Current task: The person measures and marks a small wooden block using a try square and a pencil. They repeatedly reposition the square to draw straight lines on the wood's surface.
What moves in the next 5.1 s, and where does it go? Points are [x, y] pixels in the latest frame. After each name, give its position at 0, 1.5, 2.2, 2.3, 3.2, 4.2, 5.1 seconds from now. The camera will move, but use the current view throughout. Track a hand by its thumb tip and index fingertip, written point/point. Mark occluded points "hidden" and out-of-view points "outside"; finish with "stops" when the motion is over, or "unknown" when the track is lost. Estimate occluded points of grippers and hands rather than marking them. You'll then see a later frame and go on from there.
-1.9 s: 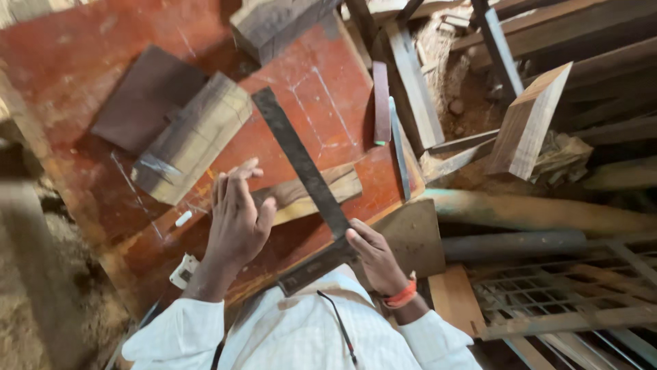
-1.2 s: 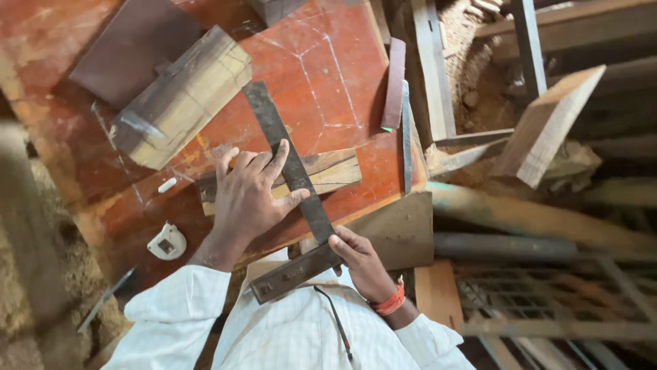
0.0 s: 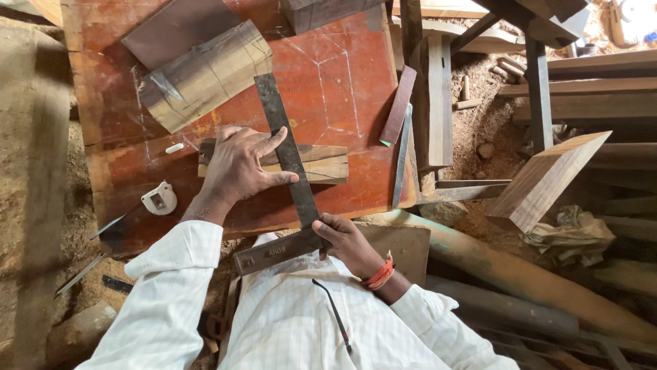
short pencil: hidden [356, 187] [316, 182] [316, 181] [301, 145] hidden hidden
right hand: [316, 222]/[308, 230] [358, 200]/[352, 192] [320, 188]/[316, 179] [322, 190]/[314, 179] [308, 147]/[303, 140] [319, 169]/[306, 156] [305, 230]/[297, 229]

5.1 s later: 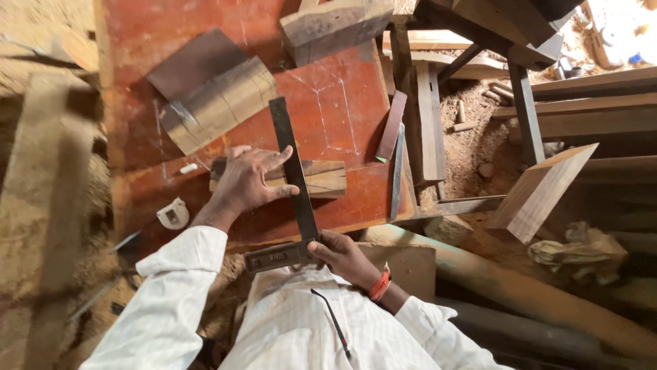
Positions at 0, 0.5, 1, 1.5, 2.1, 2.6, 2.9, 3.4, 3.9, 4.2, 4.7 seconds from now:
dark metal try square: [296, 185] [466, 184] [461, 186] [478, 183] [470, 184] [471, 184] [465, 183] [463, 185] [454, 184] [357, 178] [326, 156]
small two-tone wooden block: [278, 179] [275, 176] [309, 193] [294, 187] [292, 176] [296, 202] [294, 205] [297, 196] [288, 180] [300, 196] [290, 191]
left hand: [297, 197]/[288, 149] [281, 187]/[303, 157] [289, 203]/[315, 197] [271, 226]/[254, 170] [261, 188]/[260, 164] [272, 237]/[267, 192] [272, 239]/[250, 180] [319, 222]/[302, 171] [313, 201]/[286, 150] [315, 220]/[302, 165] [300, 229]/[328, 194]
right hand: [314, 245]/[307, 245] [446, 245]/[435, 241] [435, 247]/[425, 237] [445, 242]/[438, 238] [445, 245]/[436, 242] [444, 247]/[435, 245] [441, 246]/[432, 244] [442, 248]/[433, 239] [437, 247]/[427, 240] [368, 239]/[355, 239] [336, 205]/[323, 213]

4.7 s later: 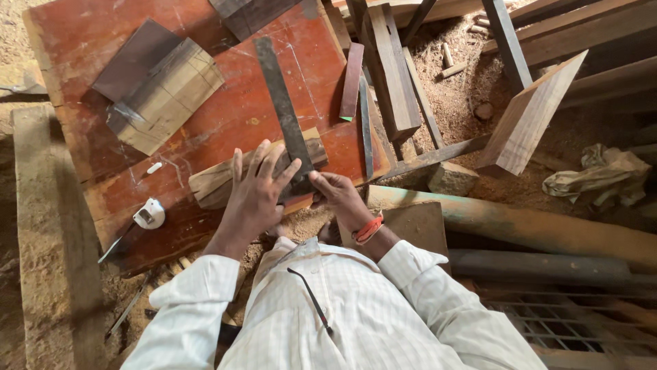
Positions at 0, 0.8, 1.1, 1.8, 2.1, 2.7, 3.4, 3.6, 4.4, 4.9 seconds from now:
short pencil: hidden [325, 162] [324, 161] [325, 162] [325, 162] [339, 129] hidden hidden [349, 198] [328, 160]
left hand: [279, 204]/[296, 164] [292, 199]/[305, 158] [291, 199]/[307, 158] [285, 197]/[308, 156] [284, 198]/[307, 158] [288, 203]/[309, 162] [286, 200]/[308, 160] [284, 197]/[307, 159] [290, 197]/[305, 156] [291, 196]/[307, 155]
right hand: [313, 175]/[304, 185] [331, 165]/[325, 159] [330, 168]/[324, 159] [320, 153]/[315, 135] [337, 171]/[326, 161] [341, 132]/[335, 123] [315, 150]/[317, 139] [332, 161]/[319, 146] [354, 202]/[349, 193] [336, 168]/[329, 155]

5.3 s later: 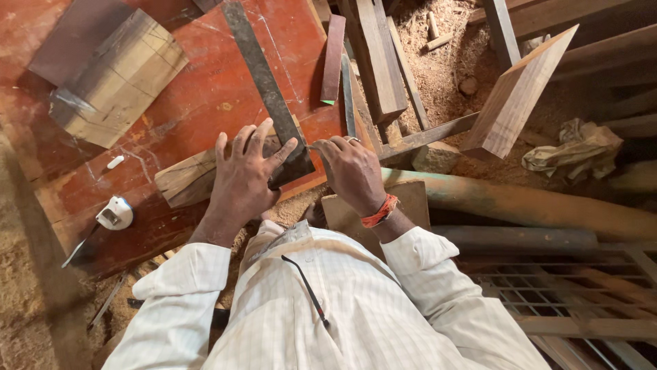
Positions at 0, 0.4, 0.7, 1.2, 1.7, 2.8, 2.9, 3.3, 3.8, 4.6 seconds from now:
dark metal try square: [273, 101] [275, 100] [274, 100] [275, 99] [273, 105] [272, 105] [260, 114] [185, 112] [293, 153] [257, 140]
short pencil: [315, 147] [316, 146] [314, 145] [331, 144] [301, 120] [366, 194] [375, 193] [377, 209] [354, 219] [330, 207]
left hand: [282, 192]/[295, 144] [282, 192]/[296, 144] [279, 192]/[296, 143] [272, 187]/[295, 145] [277, 192]/[298, 147] [271, 189]/[283, 150] [252, 182]/[260, 148] [214, 215]/[207, 170] [261, 242]/[289, 212] [245, 232]/[258, 192]
right hand: [327, 156]/[318, 142] [324, 155]/[319, 143] [322, 150]/[320, 142] [334, 146]/[332, 140] [309, 125]/[305, 117] [367, 197]/[363, 190] [378, 193]/[374, 189] [388, 199]/[378, 197] [361, 215]/[351, 210] [332, 210]/[331, 197]

